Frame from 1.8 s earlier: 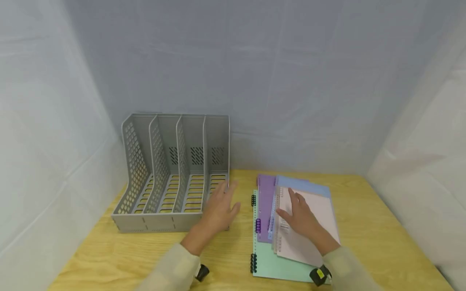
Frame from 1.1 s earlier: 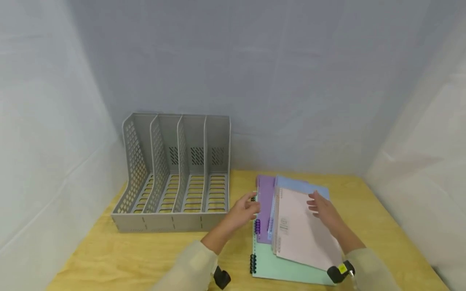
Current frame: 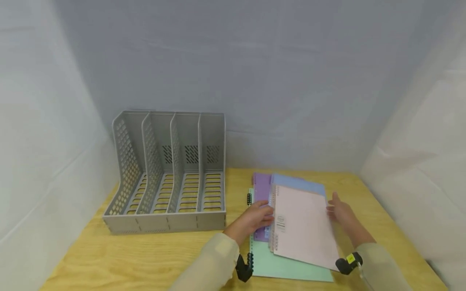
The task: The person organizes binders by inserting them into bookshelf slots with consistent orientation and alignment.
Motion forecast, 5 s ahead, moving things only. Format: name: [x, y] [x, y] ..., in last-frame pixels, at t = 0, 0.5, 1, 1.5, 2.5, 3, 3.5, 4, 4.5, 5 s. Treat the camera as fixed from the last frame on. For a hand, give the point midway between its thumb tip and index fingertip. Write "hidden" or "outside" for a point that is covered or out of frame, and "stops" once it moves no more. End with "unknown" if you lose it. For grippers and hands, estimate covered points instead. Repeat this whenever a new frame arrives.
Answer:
light pink spiral notebook: [303, 226] [303, 225] [302, 225] [303, 226] [298, 223] [291, 221] [285, 214] [275, 214] [263, 214] [250, 214]
left hand: [263, 204] [265, 203] [267, 203] [266, 202] [267, 206] [261, 207] [253, 201] [243, 200] [231, 200] [220, 201]
right hand: [324, 195] [324, 197] [323, 197] [323, 199] [320, 200] [309, 201] [300, 204] [291, 204] [281, 204] [271, 204]

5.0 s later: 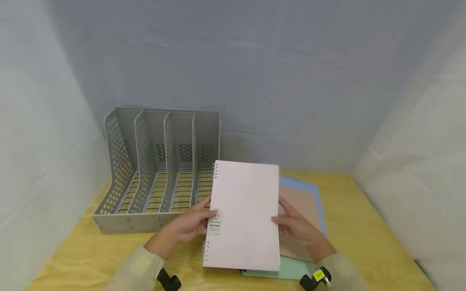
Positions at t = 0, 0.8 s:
light pink spiral notebook: [244, 213] [217, 213]
left hand: [213, 201] [189, 200]
right hand: [264, 204] [240, 202]

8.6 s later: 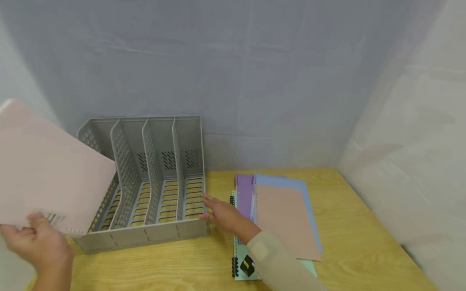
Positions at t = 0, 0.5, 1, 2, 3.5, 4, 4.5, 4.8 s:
light pink spiral notebook: hidden hidden hidden [59, 162] [64, 161] [69, 159] [71, 160] [74, 161]

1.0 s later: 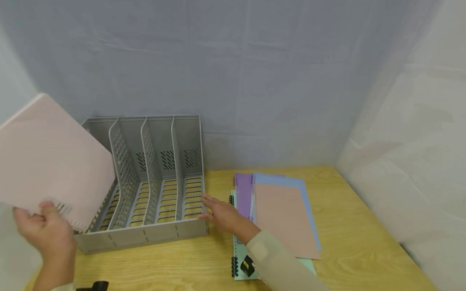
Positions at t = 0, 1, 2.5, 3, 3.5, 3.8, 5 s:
light pink spiral notebook: hidden [57, 162] [62, 161] [67, 159] [69, 160] [72, 161] [86, 166]

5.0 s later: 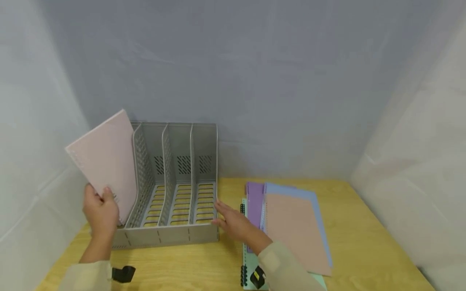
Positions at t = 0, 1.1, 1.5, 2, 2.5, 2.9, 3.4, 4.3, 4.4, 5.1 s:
light pink spiral notebook: [109, 165] [122, 169] [123, 172] [124, 174] [126, 173] stops
left hand: [103, 184] [116, 187] [120, 192] [121, 191] [123, 187] [125, 185] [125, 184] [123, 184] [122, 184] [112, 184]

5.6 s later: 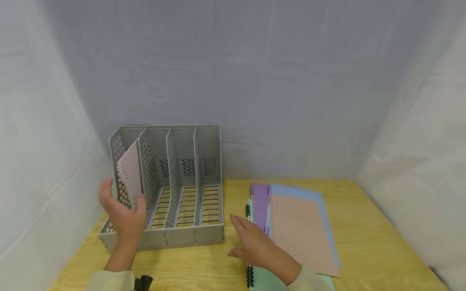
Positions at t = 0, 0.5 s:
left hand: [124, 185] [151, 188]
right hand: [224, 229] [240, 222]

